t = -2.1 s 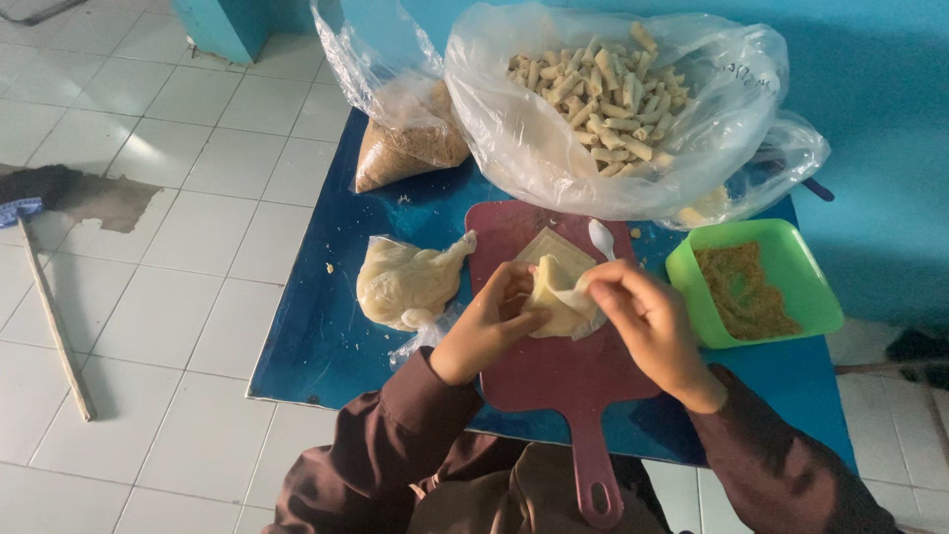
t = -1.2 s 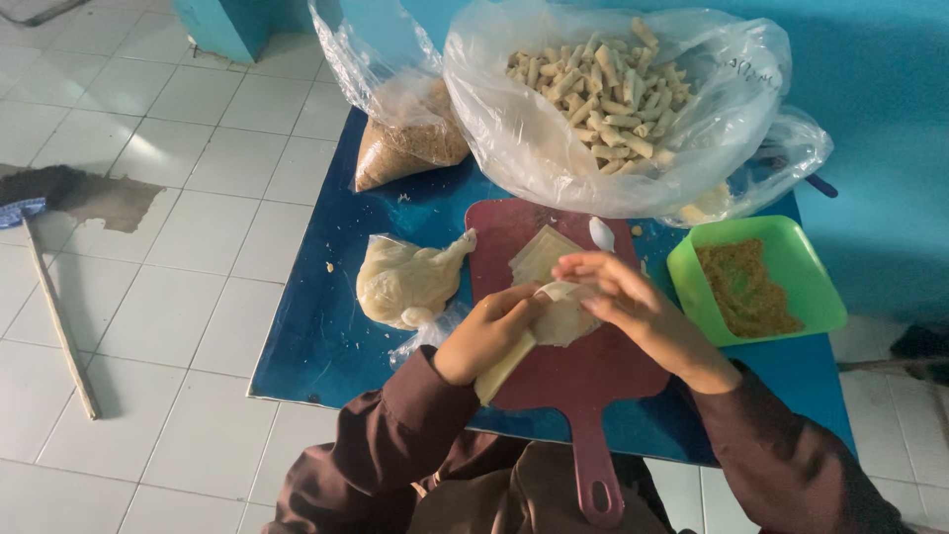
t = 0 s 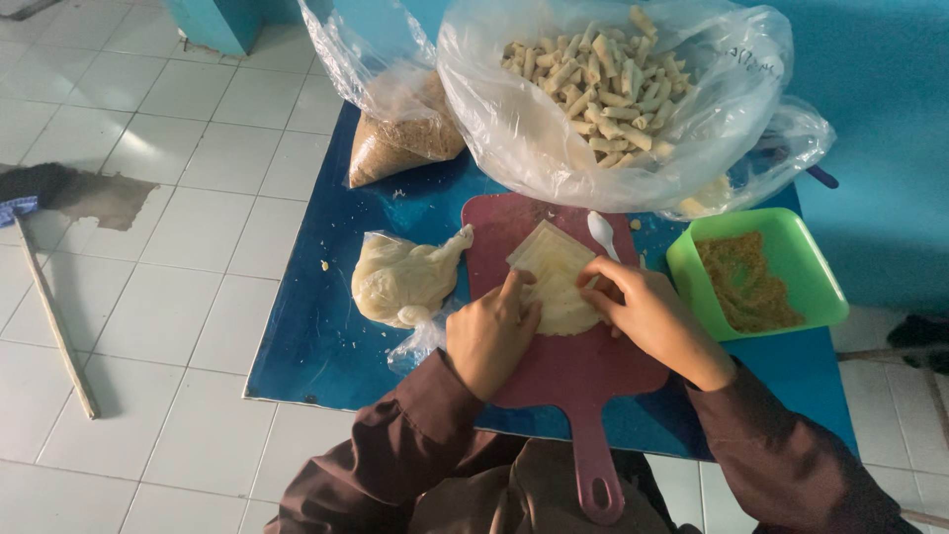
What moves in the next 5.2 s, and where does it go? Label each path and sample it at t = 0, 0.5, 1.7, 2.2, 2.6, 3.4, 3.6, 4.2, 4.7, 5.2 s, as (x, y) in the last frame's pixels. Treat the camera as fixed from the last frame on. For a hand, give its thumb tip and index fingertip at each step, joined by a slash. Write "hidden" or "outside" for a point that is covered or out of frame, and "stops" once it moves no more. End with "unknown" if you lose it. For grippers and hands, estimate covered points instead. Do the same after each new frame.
stack of pale yellow pastry wrappers: hidden hidden hidden hidden (548, 319) (554, 289) (557, 284) (556, 291) (542, 296) (500, 349)
thin pastry wrapper sheet: hidden hidden hidden hidden hidden hidden hidden hidden (580, 289) (610, 265)
left hand: (538, 303)/(527, 282) (535, 294)/(512, 279) (538, 313)/(554, 298) (539, 312)/(553, 298) (526, 326)/(558, 271) (534, 303)/(554, 278) (540, 304)/(556, 278) (552, 326)/(556, 281) (527, 305)/(541, 281) (515, 281)/(552, 294)
right hand: (581, 297)/(582, 288) (582, 297)/(582, 281) (582, 330)/(585, 318) (578, 341)/(583, 327) (554, 352)/(551, 308) (570, 334)/(569, 309) (577, 326)/(575, 311) (580, 305)/(579, 299) (611, 267)/(602, 260) (624, 268)/(612, 258)

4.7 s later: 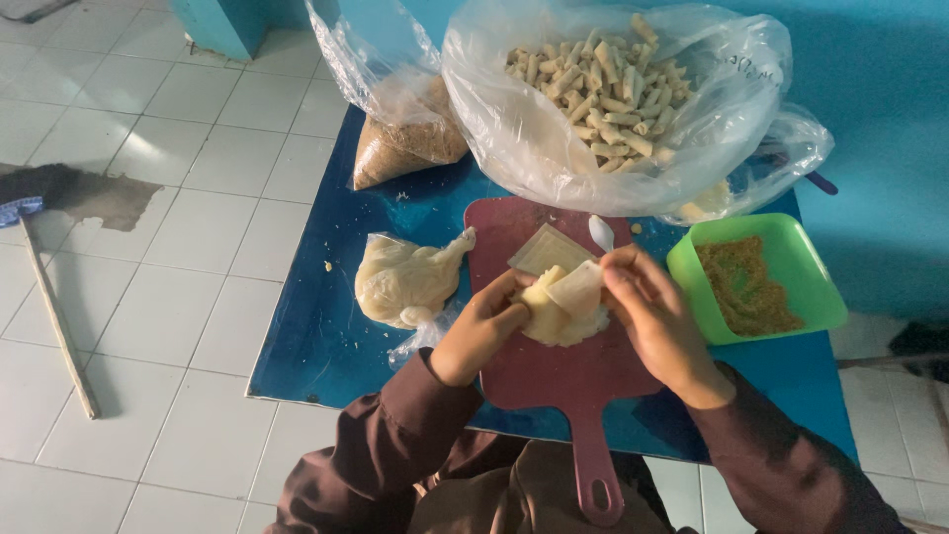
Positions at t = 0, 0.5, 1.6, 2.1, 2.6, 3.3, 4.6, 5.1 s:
stack of pale yellow pastry wrappers: (543, 301) (500, 354) hidden hidden (496, 350) (560, 305) (494, 332) (510, 375)
thin pastry wrapper sheet: (578, 292) (607, 268) (557, 309) (558, 312) (566, 319) (566, 319) (566, 319) hidden
thin pastry wrapper sheet: hidden hidden hidden hidden hidden hidden (613, 266) (563, 327)
left hand: (528, 310)/(542, 286) (515, 286)/(553, 299) (538, 313)/(527, 281) (540, 313)/(529, 287) (509, 283)/(515, 283) (550, 323)/(547, 287) (502, 279)/(533, 284) (552, 339)/(568, 311)
right hand: (611, 273)/(602, 265) (624, 273)/(612, 263) (574, 316)/(577, 295) (578, 319)/(577, 303) (576, 316)/(574, 302) (584, 307)/(581, 271) (636, 262)/(628, 251) (586, 308)/(575, 296)

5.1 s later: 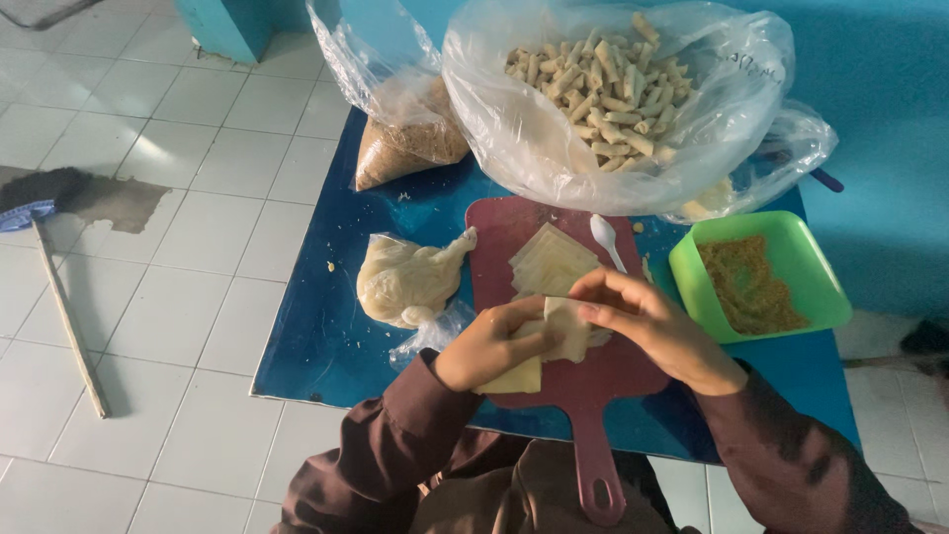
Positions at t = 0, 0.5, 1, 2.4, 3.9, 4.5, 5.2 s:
stack of pale yellow pastry wrappers: (513, 375) (514, 345) (518, 337) (575, 327) (545, 294) (510, 360) (520, 332)
thin pastry wrapper sheet: hidden hidden hidden hidden (578, 294) (560, 309) (568, 335)
left hand: (554, 340)/(570, 312) (537, 323)/(533, 299) (541, 325)/(536, 305) (556, 337)/(560, 315) (532, 308)/(539, 286) (544, 310)/(559, 302) (545, 331)/(538, 302)
right hand: (588, 309)/(577, 298) (579, 317)/(590, 308) (579, 327)/(583, 315) (579, 309)/(593, 280) (601, 290)/(594, 276) (584, 312)/(577, 301) (579, 335)/(587, 316)

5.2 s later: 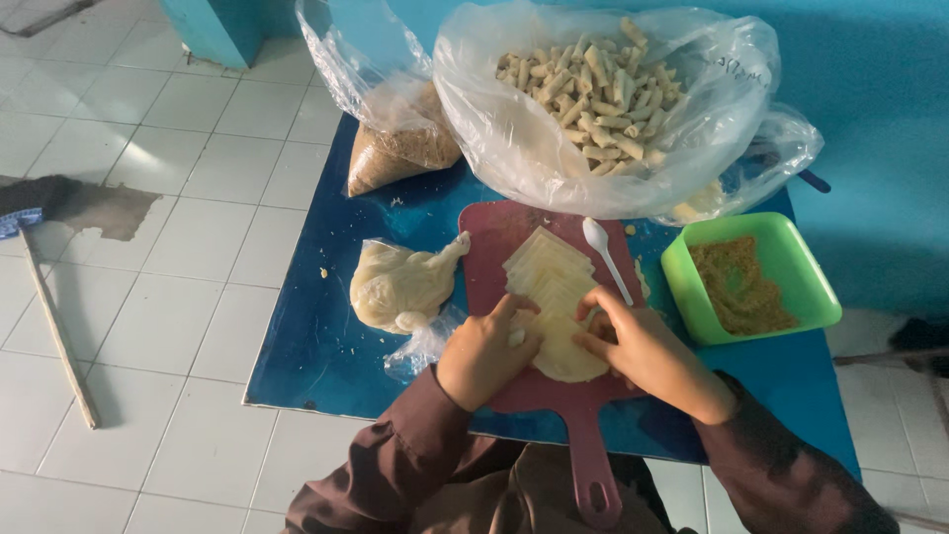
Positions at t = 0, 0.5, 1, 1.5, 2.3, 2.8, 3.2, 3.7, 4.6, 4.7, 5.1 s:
stack of pale yellow pastry wrappers: (516, 338) (514, 333) (552, 314) (549, 303) (553, 306) (522, 313) (511, 389) (522, 403) (521, 387) (520, 386) (540, 354)
thin pastry wrapper sheet: hidden hidden hidden hidden hidden (580, 297) (561, 299) (568, 356) (561, 356) (561, 357) (562, 371)
left hand: (541, 337)/(534, 308) (534, 336)/(514, 307) (543, 347)/(539, 285) (538, 326)/(543, 293) (548, 344)/(546, 291) (492, 313)/(495, 284) (532, 309)/(563, 320) (549, 364)/(562, 341) (537, 367)/(544, 327) (537, 366)/(534, 327) (515, 353)/(519, 281)
right hand: (574, 341)/(582, 321) (572, 342)/(573, 322) (577, 331)/(575, 305) (567, 340)/(567, 320) (575, 335)/(570, 323) (633, 275)/(614, 274) (596, 328)/(589, 320) (579, 338)/(577, 331) (573, 351)/(576, 330) (571, 352)/(575, 331) (559, 375)/(558, 327)

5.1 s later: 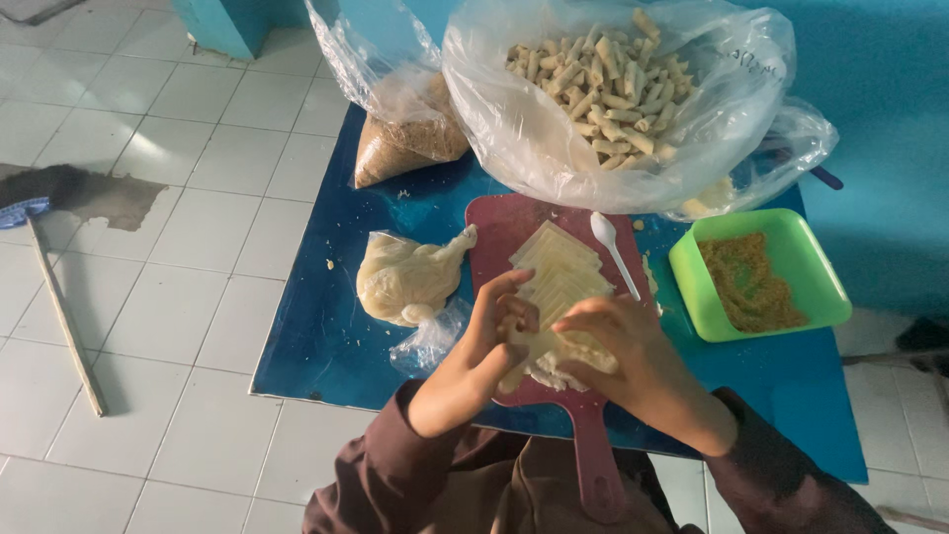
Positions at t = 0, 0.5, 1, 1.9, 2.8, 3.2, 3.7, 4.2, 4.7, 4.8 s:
stack of pale yellow pastry wrappers: (546, 350) (583, 322) (562, 315) (535, 319) (528, 354) (547, 352) (572, 350) (567, 332) (797, 161) (796, 160)
thin pastry wrapper sheet: hidden hidden hidden (608, 300) (574, 349) (571, 364) stops
left hand: (521, 349)/(526, 276) (554, 336)/(564, 313) (559, 343)/(562, 316) (504, 310)/(512, 295) (551, 359)/(547, 327) (553, 360)/(531, 318) (560, 359)/(528, 299) (562, 354)/(552, 289) (529, 326)/(529, 290) (520, 318)/(519, 285)
right hand: (564, 371)/(564, 323) (599, 331)/(602, 284) (581, 348)/(579, 329) (669, 268)/(642, 270) (595, 347)/(598, 332) (584, 361)/(583, 329) (586, 355)/(586, 325) (591, 353)/(584, 322) (812, 144)/(837, 123) (803, 139)/(838, 111)

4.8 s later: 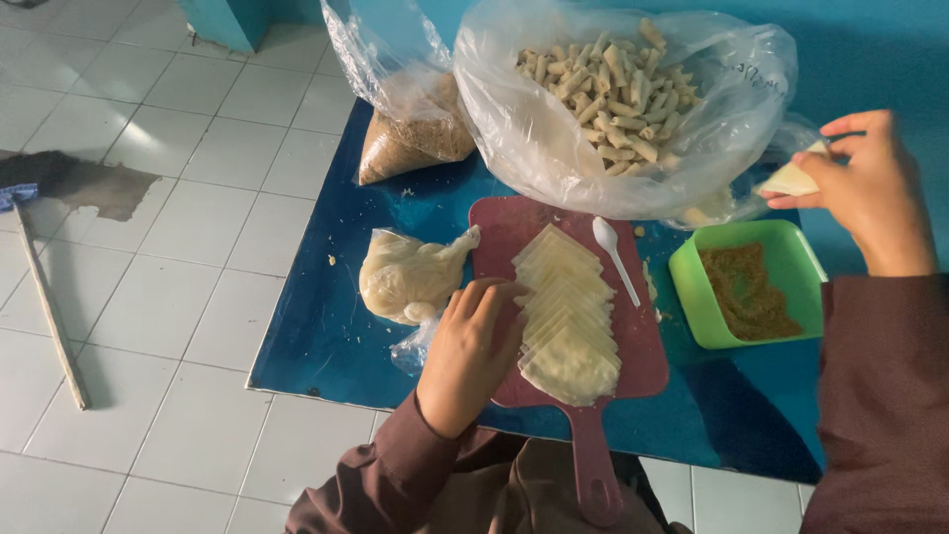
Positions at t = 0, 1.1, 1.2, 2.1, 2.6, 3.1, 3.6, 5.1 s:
stack of pale yellow pastry wrappers: (793, 175) (717, 195) stops
small white plastic spoon: (615, 257) (610, 242) (609, 255) (601, 335) (602, 319) (590, 309) (584, 320) (587, 308)
left hand: (521, 321)/(521, 288) (459, 259)/(452, 225) (475, 266)/(471, 230) (540, 385)/(554, 343) (540, 377)/(554, 344) stops
right hand: (801, 155)/(835, 128) (626, 273)/(629, 247) (628, 284)/(626, 257) (614, 340)/(619, 333) (609, 330)/(613, 318) (605, 316)/(606, 308) (602, 331)/(600, 322) (601, 313)/(604, 306)

